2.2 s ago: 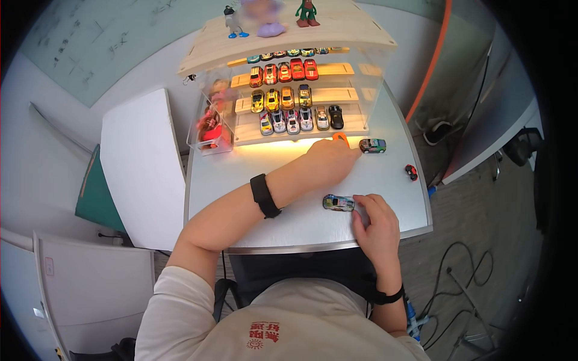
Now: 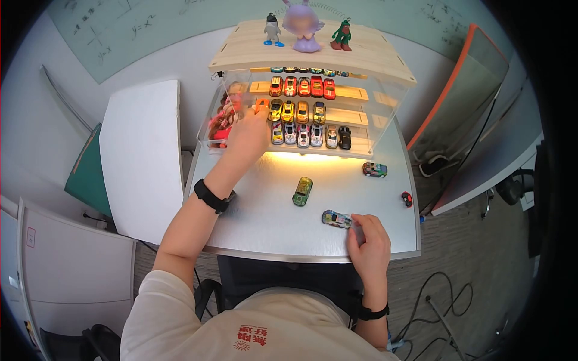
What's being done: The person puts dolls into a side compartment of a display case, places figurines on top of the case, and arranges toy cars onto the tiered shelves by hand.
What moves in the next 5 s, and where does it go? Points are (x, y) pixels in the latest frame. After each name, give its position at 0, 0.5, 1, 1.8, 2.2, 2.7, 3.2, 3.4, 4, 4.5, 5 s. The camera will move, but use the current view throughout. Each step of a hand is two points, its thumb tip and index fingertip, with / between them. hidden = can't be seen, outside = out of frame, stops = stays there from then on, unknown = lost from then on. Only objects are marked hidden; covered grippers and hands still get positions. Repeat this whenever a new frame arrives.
orange toy car: (262, 106) (269, 108) (273, 109) stops
green and yellow toy car: (303, 191) (303, 191) (303, 191) (303, 191) (303, 191) (303, 191) (304, 193) (311, 191) (315, 191) (335, 153) (333, 158)
left hand: (264, 125)/(264, 111) (266, 123)/(263, 113) (270, 123)/(268, 110) (266, 123)/(269, 110) (270, 126)/(269, 107) (297, 203)/(311, 172) (294, 207)/(313, 178) (299, 205)/(319, 174) (306, 208)/(321, 178) (330, 170)/(338, 138) (327, 171)/(335, 142)

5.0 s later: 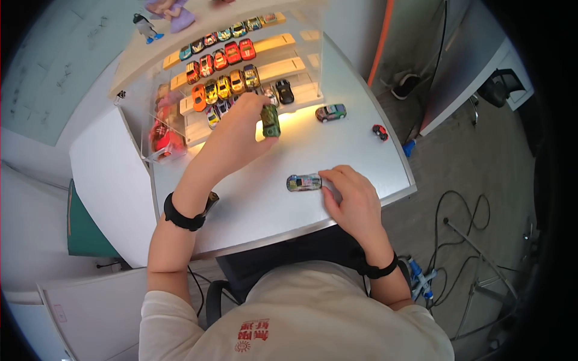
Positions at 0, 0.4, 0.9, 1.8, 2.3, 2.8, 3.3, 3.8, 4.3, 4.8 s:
green and yellow toy car: (270, 120) (271, 161) (261, 164) stops
silver patterned toy car: (304, 182) (304, 183) (312, 181) (313, 173) (293, 103) (267, 71) (265, 73) stops
dark multicolored toy car: (331, 113) (331, 113) (331, 113) (331, 113) (331, 113) (331, 113) (331, 113) (332, 112) (327, 126) (317, 135)
left hand: (271, 136)/(266, 102) (269, 179)/(277, 144) (275, 160)/(280, 120) (211, 130)/(203, 83) (170, 114)/(163, 81) (190, 107)/(183, 91) (199, 104)/(192, 105) (194, 102)/(190, 98) stops
right hand: (328, 187)/(326, 173) (319, 194)/(318, 171) (327, 186)/(324, 169) (317, 190)/(316, 152) (295, 121)/(288, 86) (270, 83)/(266, 65) (265, 83)/(262, 65) (334, 117)/(324, 101) (325, 140)/(320, 120) (316, 146)/(304, 129)

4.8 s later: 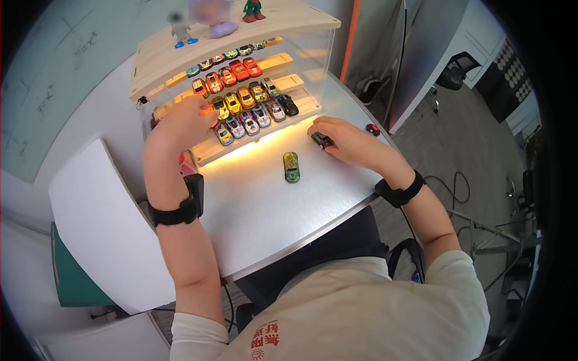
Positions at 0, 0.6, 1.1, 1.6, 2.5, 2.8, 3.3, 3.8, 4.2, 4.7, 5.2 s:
dark multicolored toy car: (322, 140) (330, 149) (300, 89) (283, 84) stops
small red toy car: (373, 130) (373, 130) (373, 130) (373, 130) (373, 130) (373, 130) (373, 130) (371, 131) (351, 146) stops
right hand: (328, 148)/(315, 135) (339, 162)/(325, 140) (301, 102)/(295, 81) (286, 91)/(279, 77) (303, 193)/(291, 164) (298, 184)/(290, 164) (359, 141)/(356, 125) (371, 134)/(370, 128) (359, 150)/(356, 143) (359, 153)/(349, 135) (362, 158)/(353, 142)

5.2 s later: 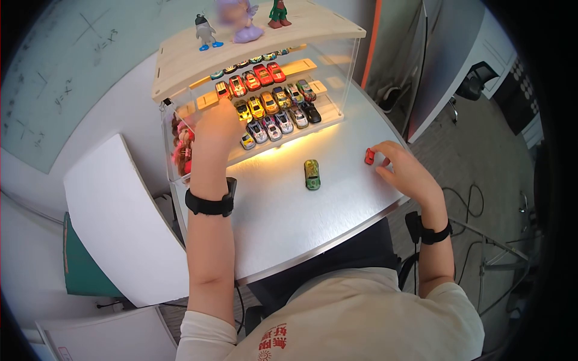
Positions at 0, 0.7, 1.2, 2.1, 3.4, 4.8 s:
orange toy car: hidden hidden hidden hidden (248, 98) (289, 68)
left hand: (244, 123)/(224, 114) (239, 124)/(225, 109) (232, 121)/(226, 107) (222, 119)/(221, 118) (247, 105)/(240, 88) (251, 103)/(227, 101)
right hand: (381, 170)/(374, 153) (381, 169)/(373, 153) (362, 149)/(353, 126) (313, 112)/(301, 86) (296, 107)/(295, 85) (288, 69)/(290, 64)

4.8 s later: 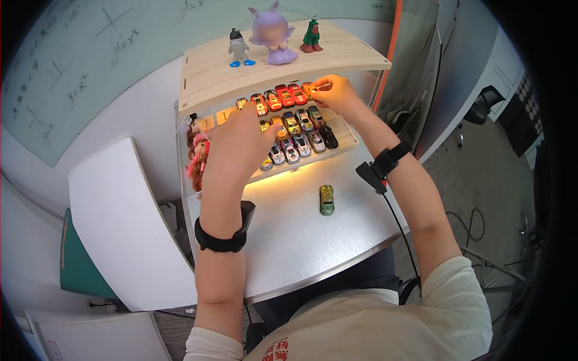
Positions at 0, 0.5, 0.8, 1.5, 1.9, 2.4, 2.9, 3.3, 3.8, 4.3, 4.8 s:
green and yellow toy car: (326, 199) (326, 199) (326, 199) (326, 199) (326, 199) (326, 199) (327, 201) (332, 115) stops
left hand: (275, 126)/(251, 120) (272, 128)/(249, 124) (271, 128)/(249, 124) (268, 129)/(245, 123) (267, 131)/(244, 121) (262, 127)/(244, 119) (262, 126)/(245, 117) (261, 129)/(245, 124) (262, 133)/(248, 125) (261, 135)/(247, 130) (258, 134)/(247, 129)
right hand: (310, 92)/(312, 87) (315, 97)/(311, 85) (316, 100)/(311, 84) (312, 103)/(308, 82) (354, 145)/(339, 118) (346, 208)/(324, 196) (334, 209)/(327, 194) (339, 123)/(329, 101) (338, 118)/(321, 105) (338, 115)/(325, 103) (339, 126)/(330, 104)

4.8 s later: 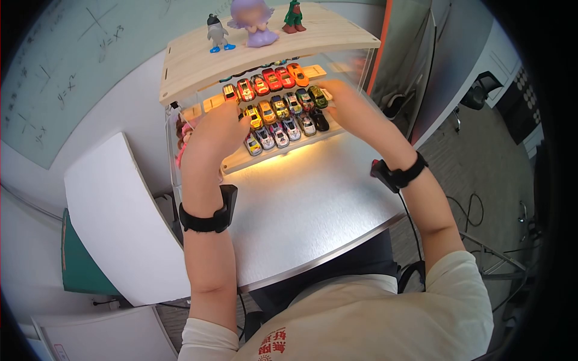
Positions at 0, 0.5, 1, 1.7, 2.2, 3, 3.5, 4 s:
small red toy car: (375, 163) (372, 170) (365, 169) (355, 175) (350, 178) (348, 183) (349, 162) (320, 75)
right hand: (329, 108)/(318, 86) (372, 177)/(371, 161) (373, 175)/(362, 162) (361, 184)/(356, 171) (352, 179)/(353, 174) (354, 191)/(345, 177) (353, 177)/(338, 153) (321, 85)/(317, 72)

